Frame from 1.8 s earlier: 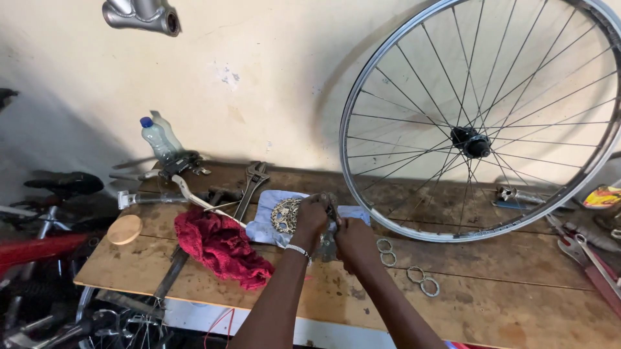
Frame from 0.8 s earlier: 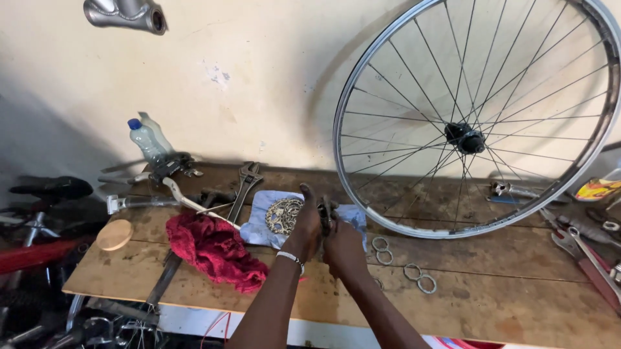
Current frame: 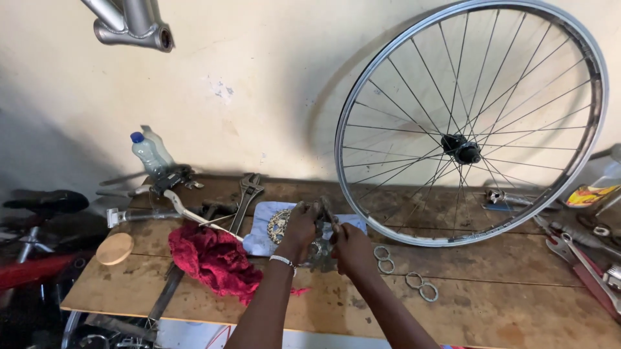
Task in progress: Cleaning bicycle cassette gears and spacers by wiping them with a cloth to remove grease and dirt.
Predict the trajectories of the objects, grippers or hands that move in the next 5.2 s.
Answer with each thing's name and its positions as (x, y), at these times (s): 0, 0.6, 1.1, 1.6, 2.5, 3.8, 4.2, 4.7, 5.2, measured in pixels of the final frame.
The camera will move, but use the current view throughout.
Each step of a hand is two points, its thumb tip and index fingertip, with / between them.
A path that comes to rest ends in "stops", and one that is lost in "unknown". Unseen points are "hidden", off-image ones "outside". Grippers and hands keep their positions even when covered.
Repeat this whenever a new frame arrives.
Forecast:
toothbrush: (332, 218) (336, 219) (337, 225) (335, 225) (320, 223) (396, 284) (404, 287) (416, 290) (406, 294)
small cassette sprocket: (316, 213) (326, 212) (327, 216) (329, 219) (312, 217) (329, 246) (315, 249) stops
small dark cog: hidden hidden hidden hidden (377, 297) (377, 297) (380, 295) (383, 294) (362, 281)
left hand: (317, 204)/(310, 205) (332, 217)/(332, 220) (328, 219)/(325, 215) (329, 210)/(332, 219) (314, 201)/(324, 210) (332, 249)/(337, 243) (380, 302)/(372, 290) (383, 305)/(380, 294) (381, 300)/(379, 291)
right hand: (338, 225)/(329, 243) (340, 232)/(341, 246) (348, 247)/(343, 249) (343, 236)/(343, 240) (328, 244)/(326, 245) (391, 296)/(399, 309) (397, 298)/(397, 305) (405, 301)/(406, 312) (398, 305)/(401, 316)

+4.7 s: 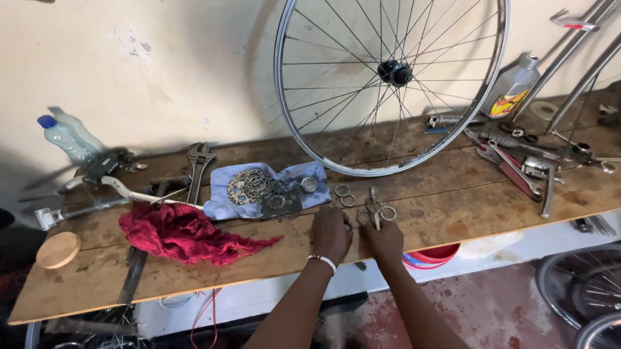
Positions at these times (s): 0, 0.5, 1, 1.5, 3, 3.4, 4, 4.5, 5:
toothbrush: (376, 213) (367, 218) (352, 207) (316, 187) (295, 182) (289, 172) (283, 175) (279, 172) (284, 170)
small dark cog: (346, 223) (326, 217) (306, 211) (285, 191) (282, 173) (283, 179) (270, 169) (259, 163) (267, 161)
left hand: (349, 233)/(344, 224) (346, 229)/(342, 221) (322, 210)/(316, 210) (295, 187)/(294, 187) (283, 173)/(283, 165) (281, 175)/(281, 171) (266, 159)/(265, 164) (260, 154)/(264, 154) (270, 157)/(270, 152)
right hand: (367, 225)/(370, 235) (361, 228)/(366, 238) (355, 214)/(356, 214) (324, 192)/(323, 206) (299, 189)/(296, 196) (295, 179)/(293, 192) (291, 179)/(296, 191) (289, 174)/(297, 186) (294, 176)/(301, 182)

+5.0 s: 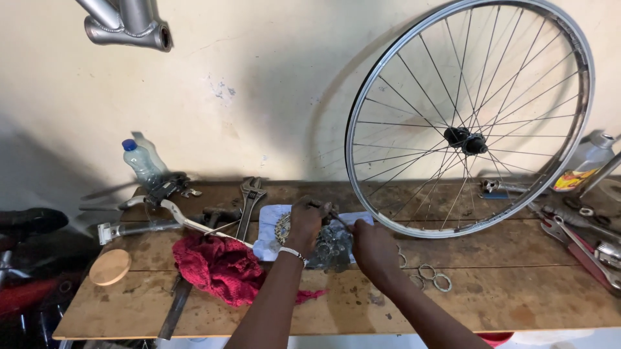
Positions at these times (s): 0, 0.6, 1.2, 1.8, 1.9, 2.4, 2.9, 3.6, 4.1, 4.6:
toothbrush: (343, 223) (330, 227) (334, 217) (340, 217) (341, 213) (338, 221) (341, 221) (346, 216) (354, 212) (347, 211)
left hand: (325, 205)/(324, 199) (327, 211)/(323, 205) (317, 195)/(317, 197) (325, 203)/(326, 208) (332, 203)/(332, 208) (313, 196)/(316, 204) (324, 208)/(320, 205) (329, 215)/(325, 209) (334, 215)/(329, 211) (340, 211)/(339, 211)
right hand: (353, 231)/(358, 237) (333, 228)/(341, 249) (340, 218)/(338, 225) (349, 222)/(345, 231) (349, 217)/(344, 224) (346, 224)/(341, 236) (348, 224)/(341, 239) (362, 217)/(356, 221) (368, 212)/(365, 228) (361, 212)/(356, 228)

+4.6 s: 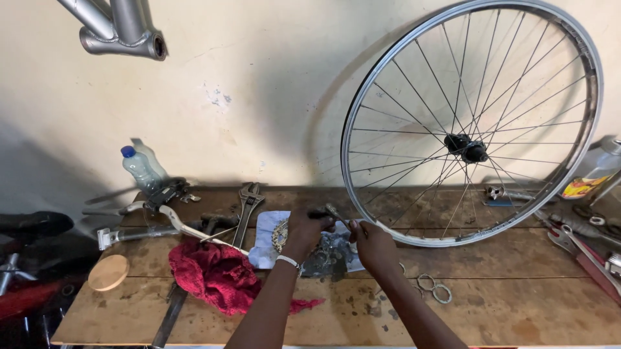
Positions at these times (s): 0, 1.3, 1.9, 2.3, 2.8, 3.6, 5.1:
toothbrush: (343, 220) (335, 234) (334, 235) (365, 255) (440, 269) (461, 278) (423, 283)
small dark cog: (321, 216) (322, 220) (325, 221) (328, 238) (328, 246) stops
metal spacer rings: (425, 283) (425, 283) (425, 283) (425, 283) (425, 283) (459, 300) (450, 310)
left hand: (335, 220)/(334, 219) (327, 219)/(325, 217) (329, 220)/(325, 214) (328, 237)/(327, 232) (395, 271)/(399, 255) (413, 291)/(408, 286) (411, 291)/(406, 289)
right hand: (356, 221)/(351, 237) (340, 252)/(338, 265) (341, 261)/(335, 265) (371, 262)/(366, 280) (434, 282)/(437, 288) (458, 295)/(460, 295) (435, 305)/(443, 307)

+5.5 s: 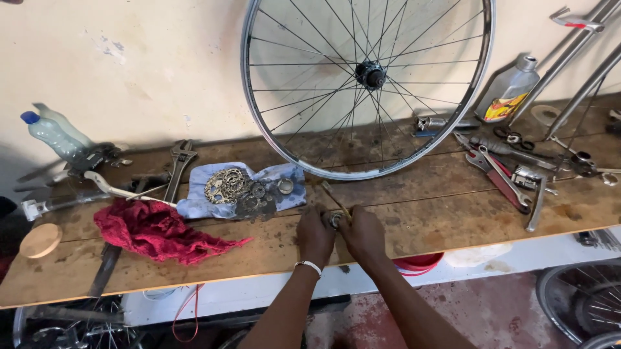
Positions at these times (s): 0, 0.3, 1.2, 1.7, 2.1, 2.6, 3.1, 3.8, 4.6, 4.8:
toothbrush: (339, 203) (327, 205) (316, 188) (274, 184) (248, 177) (253, 166) (251, 165) (243, 173) (232, 180) (228, 179)
metal spacer rings: (335, 221) (327, 218) (310, 210) (273, 202) (244, 193) (246, 179) (246, 181) (238, 179) (236, 176) (235, 173)
left hand: (326, 217)/(325, 218) (331, 217)/(327, 218) (312, 204)/(311, 204) (280, 193)/(281, 192) (247, 188)/(250, 181) (253, 174)/(259, 173) (252, 171)/(257, 172) (242, 170)/(241, 165) (232, 163)/(238, 169) (229, 159)/(240, 162)
right hand: (341, 218)/(351, 220) (339, 223)/(344, 223) (323, 200)/(322, 200) (279, 191)/(279, 188) (254, 187)/(250, 177) (258, 174)/(258, 166) (243, 186)/(252, 169) (250, 176)/(248, 173) (244, 206)/(238, 181) (242, 208)/(229, 181)

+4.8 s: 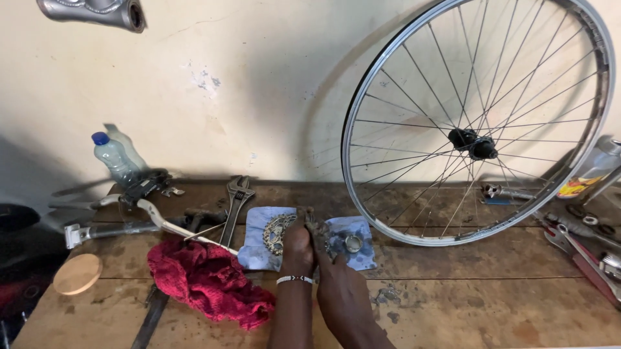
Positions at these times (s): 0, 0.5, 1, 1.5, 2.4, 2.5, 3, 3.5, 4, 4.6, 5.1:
toothbrush: (314, 236) (324, 229) (325, 226) (318, 236) (327, 226) (327, 232) (323, 247) (325, 251) (334, 250) (342, 251) (370, 294)
metal spacer rings: (307, 223) (316, 223) (317, 220) (313, 227) (317, 224) (316, 225) (315, 226) (307, 227) (317, 224) (325, 230) (355, 282)
left hand: (301, 206)/(313, 211) (317, 222)/(323, 226) (318, 210)/(325, 217) (314, 221)/(312, 220) (323, 241)/(332, 236) (315, 219)/(313, 213) (315, 218)/(315, 209) (295, 211)/(305, 217) (309, 209)/(318, 200) (319, 214)/(325, 212) (347, 251)/(353, 271)
right hand: (328, 272)/(314, 238) (325, 255)/(321, 217) (328, 252)/(323, 227) (334, 279)/(319, 232) (334, 257)/(326, 221) (340, 272)/(328, 224) (331, 268)/(322, 247) (332, 272)/(331, 254) (338, 269)/(336, 255) (345, 270)/(343, 267) (386, 310)/(380, 329)

